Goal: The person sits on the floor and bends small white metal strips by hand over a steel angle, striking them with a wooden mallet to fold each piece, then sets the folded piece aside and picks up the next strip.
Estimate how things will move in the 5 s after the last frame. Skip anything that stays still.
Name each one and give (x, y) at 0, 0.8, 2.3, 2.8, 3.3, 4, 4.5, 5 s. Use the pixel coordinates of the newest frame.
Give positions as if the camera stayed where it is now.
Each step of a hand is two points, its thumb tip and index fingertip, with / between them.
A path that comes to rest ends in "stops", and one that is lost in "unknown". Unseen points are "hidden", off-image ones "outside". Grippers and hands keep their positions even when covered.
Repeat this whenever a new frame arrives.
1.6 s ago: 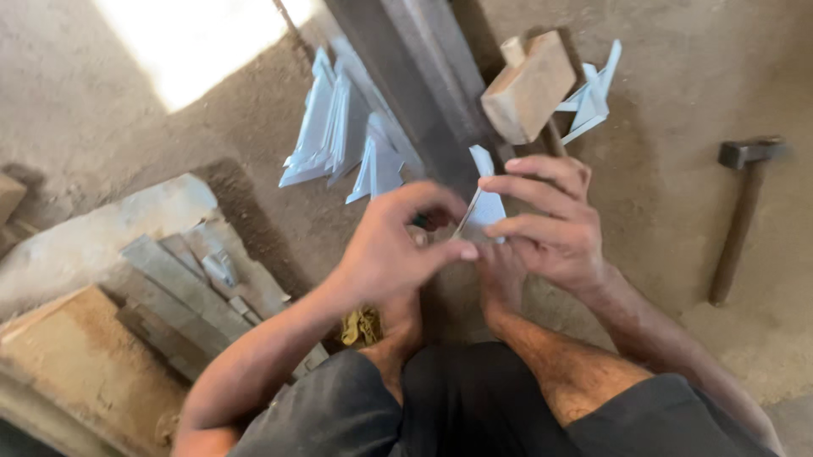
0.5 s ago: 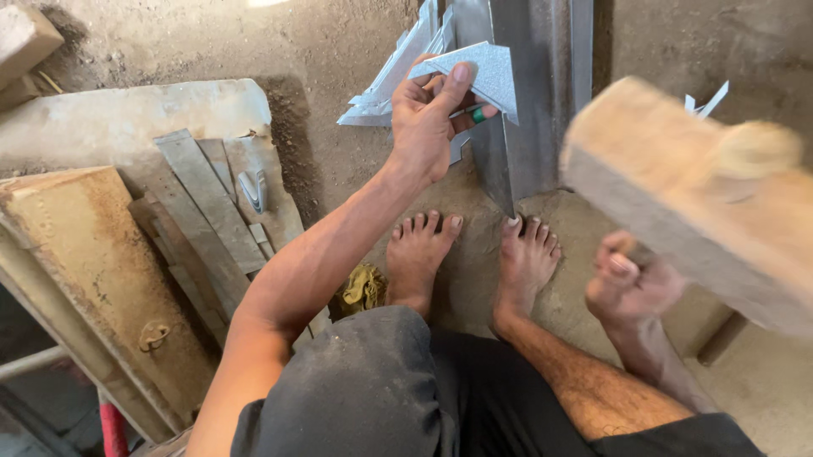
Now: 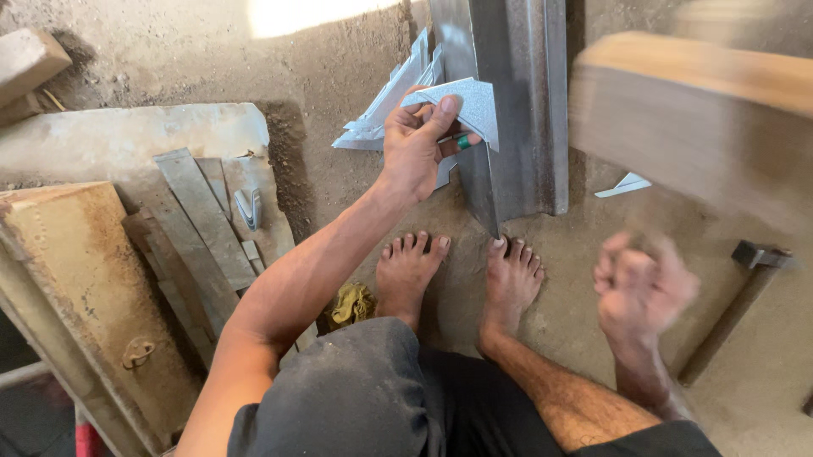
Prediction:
wooden mallet: (696, 137) (762, 105) (601, 79) (778, 220) (594, 96) (671, 86) outside (622, 97)
white triangular metal piece: (465, 107) (464, 106) hidden (471, 97) (466, 100) (468, 98) (542, 102) (534, 106)
left hand: (450, 99)/(450, 98) (450, 102)/(460, 106) (478, 69)/(461, 32) (472, 102)/(453, 79) (471, 102)/(456, 75) (480, 104)/(451, 77) (505, 149)/(525, 123) (500, 150)/(519, 118)
right hand: (634, 263)/(619, 242) (665, 235)/(616, 237) (575, 163)/(560, 176) (637, 264)/(600, 233) (570, 203)/(548, 230) (613, 199)/(583, 221) (675, 224)/(654, 207) (597, 216)/(592, 218)

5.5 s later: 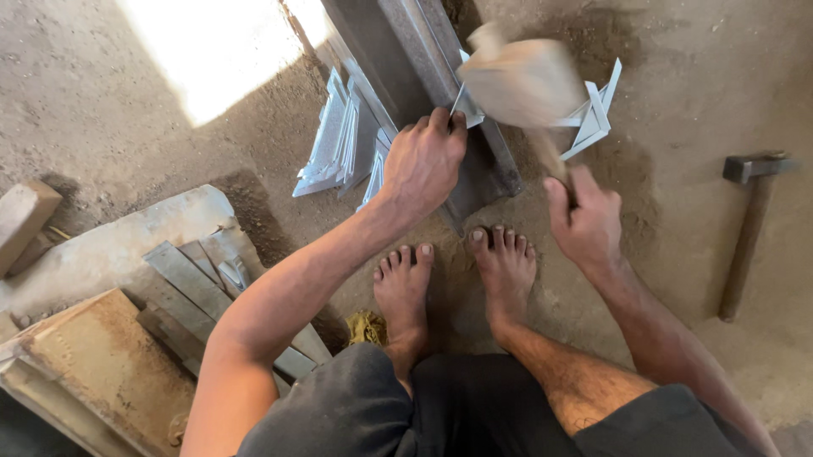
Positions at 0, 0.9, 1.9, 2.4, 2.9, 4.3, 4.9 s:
wooden mallet: (523, 85) (503, 125) (508, 106) (511, 108) (576, 99) (525, 62) (617, 99)
white triangular metal piece: (467, 102) (599, 157) stops
white triangular metal piece: hidden hidden (385, 163) (405, 148) (406, 147) (400, 136) (406, 136)
left hand: (444, 146)/(454, 111) (342, 136)/(340, 126) (379, 164)/(377, 149) (405, 149)/(397, 124) (406, 150)/(398, 129) (402, 138)/(391, 123) (408, 148)/(392, 141)
right hand: (553, 182)/(566, 186) (531, 216)/(534, 218) (535, 210)/(531, 212) (538, 212)/(534, 215) (563, 223)/(552, 221) (540, 195)/(547, 206) (530, 206)/(534, 216)

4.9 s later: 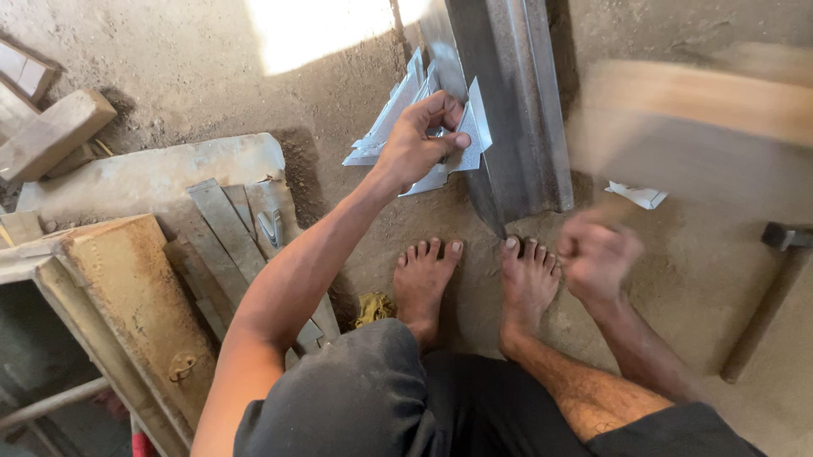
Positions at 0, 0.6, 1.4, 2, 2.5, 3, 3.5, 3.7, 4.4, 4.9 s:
wooden mallet: (692, 140) (549, 99) (543, 96) (543, 95) (545, 95) (546, 95) (546, 96) (545, 96) (561, 98) (563, 96)
right hand: (579, 225)/(575, 236) (558, 199)/(543, 229) (547, 191)/(529, 216) (546, 187)/(530, 216) (549, 191)/(531, 217) (549, 190)/(531, 218) (550, 191)/(531, 218) (549, 191)/(531, 217) (562, 202)/(547, 226) (570, 203)/(561, 226)

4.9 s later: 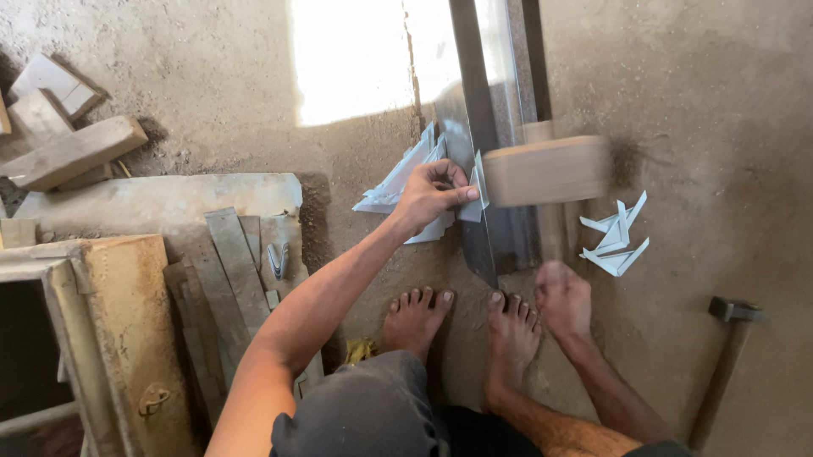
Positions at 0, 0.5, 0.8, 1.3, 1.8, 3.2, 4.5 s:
wooden mallet: (546, 174) (630, 170) (607, 180) (700, 164) (601, 159) (578, 201) (553, 197)
white triangular metal piece: (475, 190) (475, 192) (484, 200) (524, 162) (523, 163) (502, 252) (462, 173)
left hand: (475, 193)/(463, 191) (476, 193)/(461, 199) (500, 235)/(480, 217) (511, 145)/(499, 133) (513, 145)/(499, 121) (495, 250)/(489, 241) (446, 166)/(443, 163)
right hand: (552, 263)/(542, 284) (573, 259)/(548, 278) (578, 269)/(564, 281) (627, 266)/(619, 255) (583, 269)/(575, 262) (528, 275)/(538, 263) (558, 285)/(561, 300)

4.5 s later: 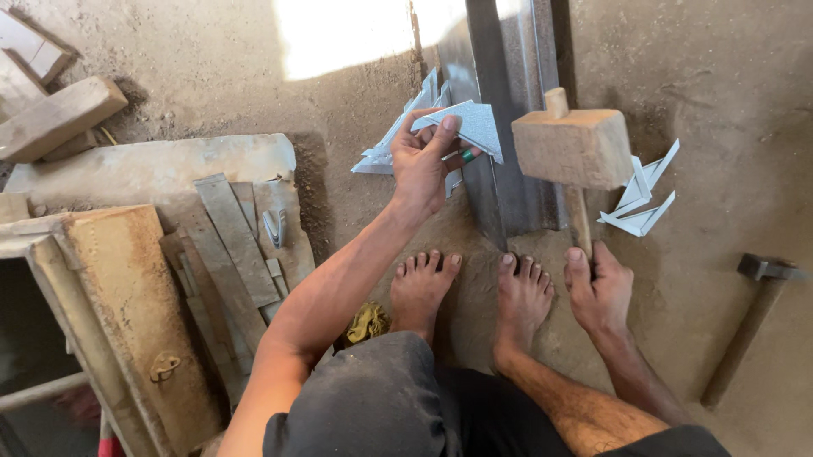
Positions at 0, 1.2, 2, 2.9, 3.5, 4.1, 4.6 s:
wooden mallet: (572, 150) (547, 120) (621, 97) (616, 102) (617, 89) (753, 106) (647, 105)
white triangular metal piece: (469, 126) (466, 125) (469, 124) (475, 123) (473, 121) (546, 116) (539, 122)
left hand: (451, 118)/(448, 116) (454, 117)/(448, 118) (455, 117)/(447, 115) (479, 123)/(457, 106) (482, 124)/(459, 99) (521, 160)/(532, 136) (512, 159)/(522, 133)
right hand: (574, 247)/(576, 262) (579, 230)/(575, 242) (587, 225)/(570, 248) (596, 216)/(562, 238) (587, 209)/(563, 239) (646, 216)/(636, 199) (615, 224)/(616, 208)

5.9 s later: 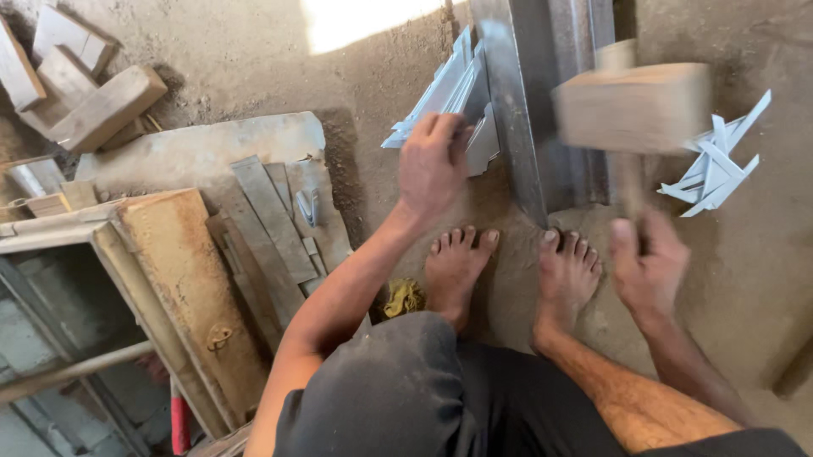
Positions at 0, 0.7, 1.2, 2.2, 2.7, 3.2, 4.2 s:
wooden mallet: (630, 112) (618, 96) (688, 94) (740, 52) outside (600, 76) (668, 55)
white triangular metal piece: hidden (453, 86) (512, 113) (513, 117) (513, 117) (507, 116) (515, 106)
left hand: (472, 131)/(465, 119) (454, 114)/(454, 92) (508, 124)/(505, 92) (516, 111)/(516, 98) (511, 112)/(513, 95) (505, 115)/(502, 106) (515, 120)/(508, 127)
right hand: (622, 218)/(623, 218) (623, 216)/(621, 204) (648, 224)/(648, 204) (678, 210)/(668, 221) (699, 254)/(678, 240) (622, 206)/(622, 220) (627, 190)/(608, 216)

